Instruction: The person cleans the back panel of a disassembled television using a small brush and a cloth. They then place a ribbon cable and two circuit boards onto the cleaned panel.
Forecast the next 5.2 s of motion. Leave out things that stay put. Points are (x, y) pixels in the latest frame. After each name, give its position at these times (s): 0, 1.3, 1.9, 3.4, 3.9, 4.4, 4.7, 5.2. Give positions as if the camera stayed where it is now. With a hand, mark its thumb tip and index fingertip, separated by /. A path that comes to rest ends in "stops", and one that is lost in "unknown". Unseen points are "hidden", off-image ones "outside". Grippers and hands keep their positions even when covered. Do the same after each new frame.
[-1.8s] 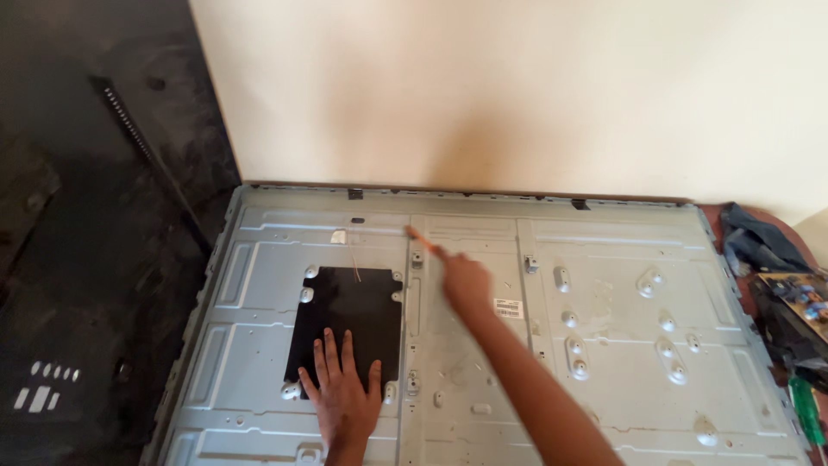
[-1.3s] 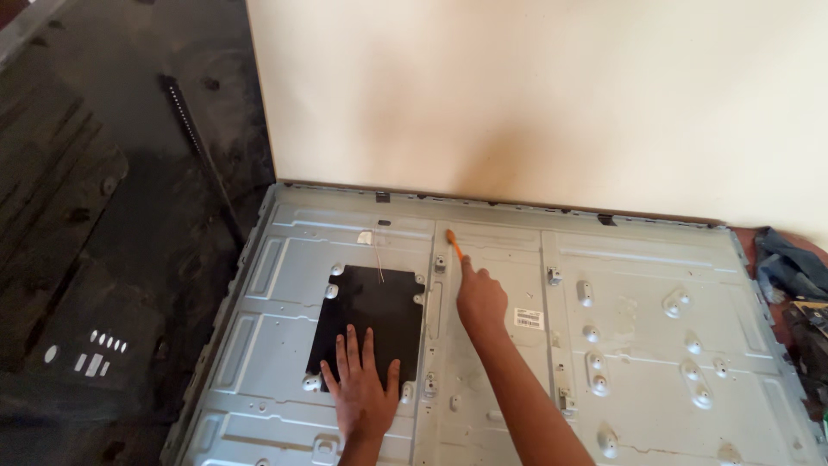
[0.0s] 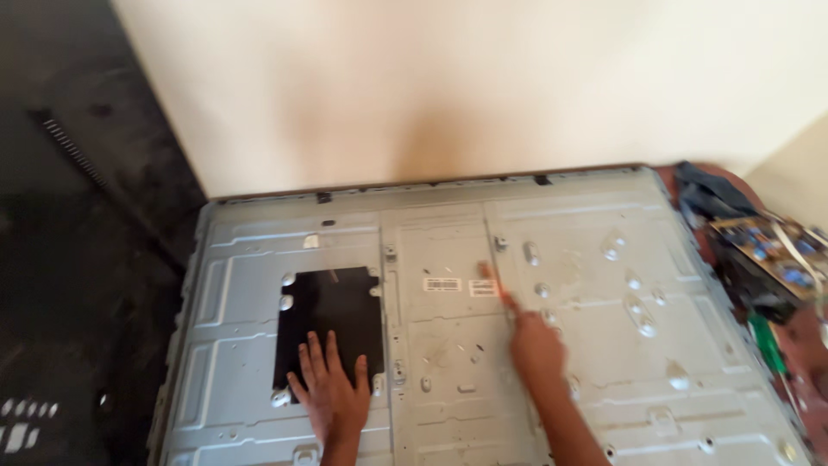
orange toothbrush: (499, 290) (534, 296) (539, 292) (606, 356) (666, 372) (747, 395) (680, 400) (756, 396)
right hand: (515, 328)/(511, 316) (573, 325)/(564, 308) (575, 335)/(564, 317) (626, 389)/(611, 358) (674, 417)/(677, 409) (735, 440)/(733, 434) (699, 445)/(688, 419) (746, 435)/(740, 407)

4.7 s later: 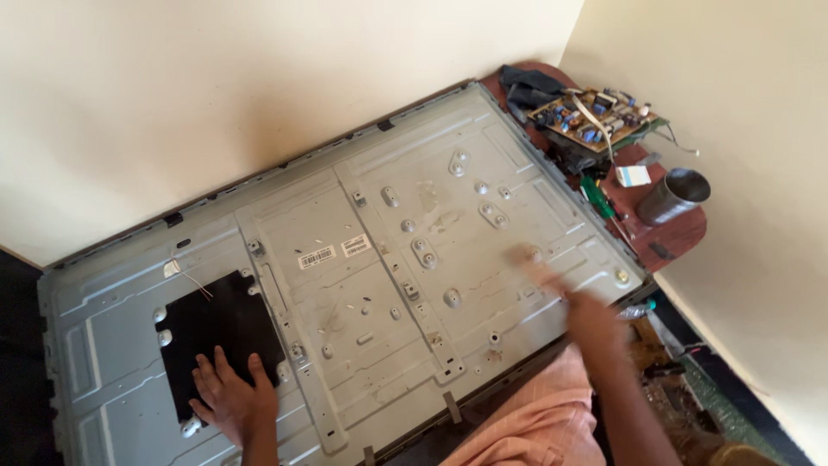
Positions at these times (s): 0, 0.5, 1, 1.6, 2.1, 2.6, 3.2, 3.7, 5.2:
orange toothbrush: (549, 277) (596, 249) (546, 243) (593, 244) (566, 254) (564, 279) (651, 271) (629, 283) (547, 277)
right hand: (569, 306)/(559, 288) (597, 283)/(590, 263) (557, 265)/(553, 245) (587, 269)/(594, 268) (586, 276)/(581, 256) (592, 303)/(584, 285) (652, 305)/(644, 294) (660, 319)/(646, 298) (599, 282)/(591, 267)

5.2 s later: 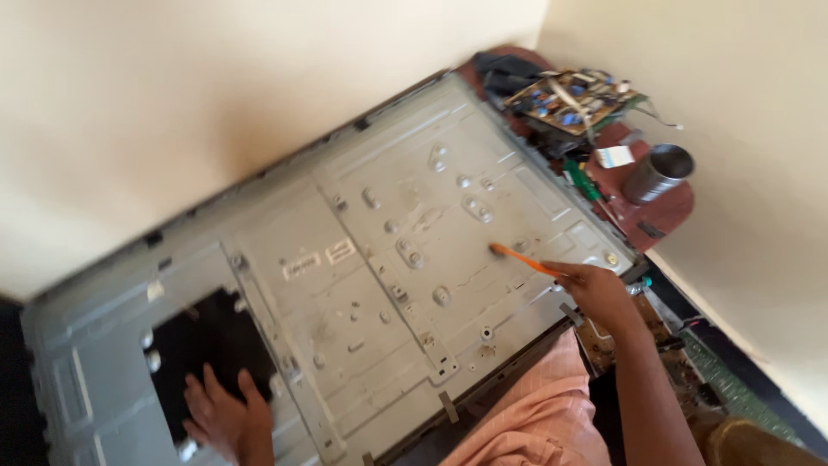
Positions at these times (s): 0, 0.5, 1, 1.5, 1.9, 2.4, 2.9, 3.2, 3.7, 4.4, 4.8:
orange toothbrush: (533, 264) (572, 235) (499, 299) (496, 336) (524, 346) (528, 339) (501, 363) (709, 294) (675, 303) (562, 280) (674, 271)
right hand: (585, 266)/(575, 252) (584, 264)/(568, 247) (547, 308)/(539, 292) (541, 348)/(529, 334) (583, 347)/(559, 329) (603, 346)/(580, 328) (556, 369)/(533, 354) (704, 327)/(695, 320) (679, 336)/(661, 308) (608, 301)/(601, 285) (673, 299)/(658, 280)

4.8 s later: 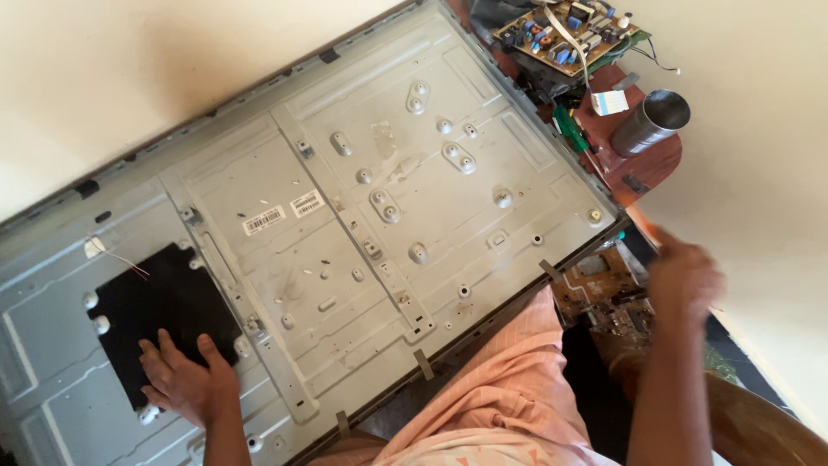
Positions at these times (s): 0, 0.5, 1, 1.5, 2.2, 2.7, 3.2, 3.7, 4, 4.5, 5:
orange toothbrush: (653, 230) (596, 219) (583, 158) (603, 179) (563, 163) (563, 189) (565, 153) (411, 260) (387, 288) (494, 211) (497, 252)
right hand: (650, 258)/(637, 239) (615, 250)/(614, 234) (605, 181)/(602, 167) (631, 199)/(627, 184) (588, 191)/(581, 173) (591, 226)/(581, 202) (552, 178)/(550, 164) (442, 266)/(426, 250) (429, 294)/(407, 270) (510, 242)/(501, 218) (525, 299)/(513, 281)

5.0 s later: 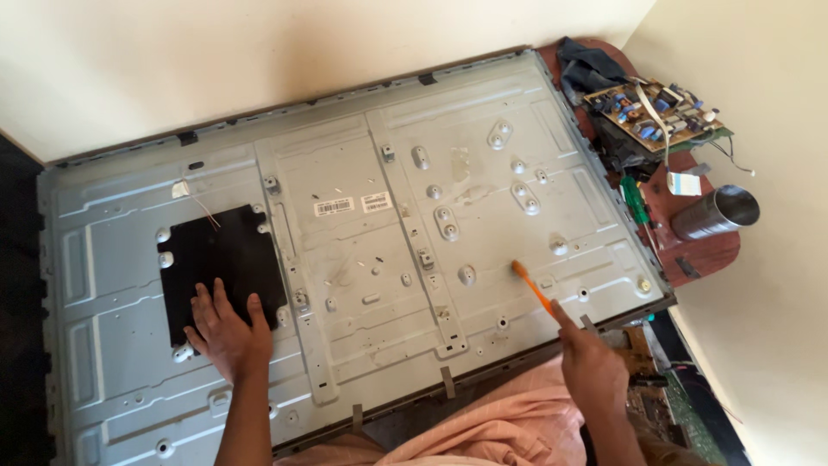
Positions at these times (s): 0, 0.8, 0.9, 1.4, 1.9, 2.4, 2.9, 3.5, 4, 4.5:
orange toothbrush: (541, 295) (502, 292) (510, 302) (508, 293) (574, 273) (672, 305) (688, 330) (671, 256) (653, 222) (656, 250)
right hand: (558, 347)/(550, 327) (527, 325)/(519, 301) (532, 326)/(524, 301) (535, 313)/(522, 289) (569, 316)/(565, 288) (644, 344)/(656, 334) (667, 348)/(670, 337) (679, 280)/(680, 265) (658, 239)/(661, 219) (555, 97)/(568, 77)

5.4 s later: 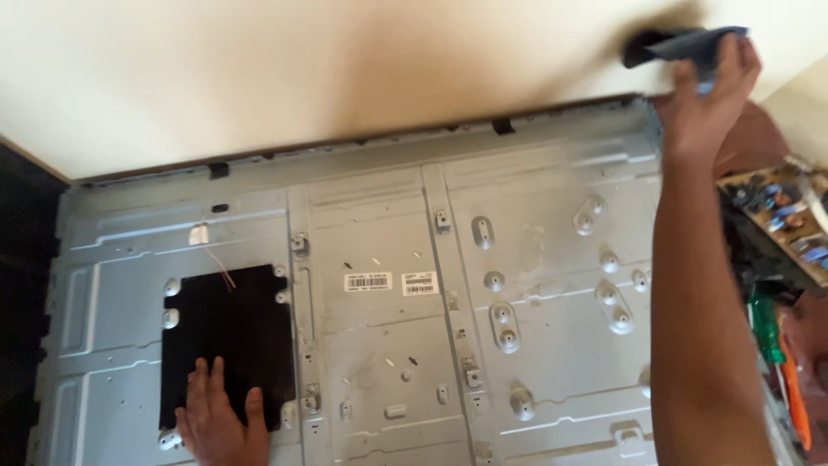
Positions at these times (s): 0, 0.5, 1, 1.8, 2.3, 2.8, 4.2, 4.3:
dark blue-grey cloth: (690, 52) (362, 313) (362, 313) (362, 313) (362, 313) (361, 321) (355, 371) (353, 337)
left hand: (255, 384)/(214, 360) (255, 384)/(215, 357) (252, 391)/(209, 364) (251, 389)/(210, 362) (253, 390)/(214, 362) (356, 395)/(326, 350) (257, 343)/(226, 316) (259, 342)/(227, 315)
right hand: (677, 74)/(718, 43) (476, 351)/(449, 336) (416, 402)/(397, 395) (397, 417)/(379, 412) (377, 392)/(386, 362) (390, 335)/(394, 313) (341, 395)/(341, 351) (338, 361)/(339, 319)

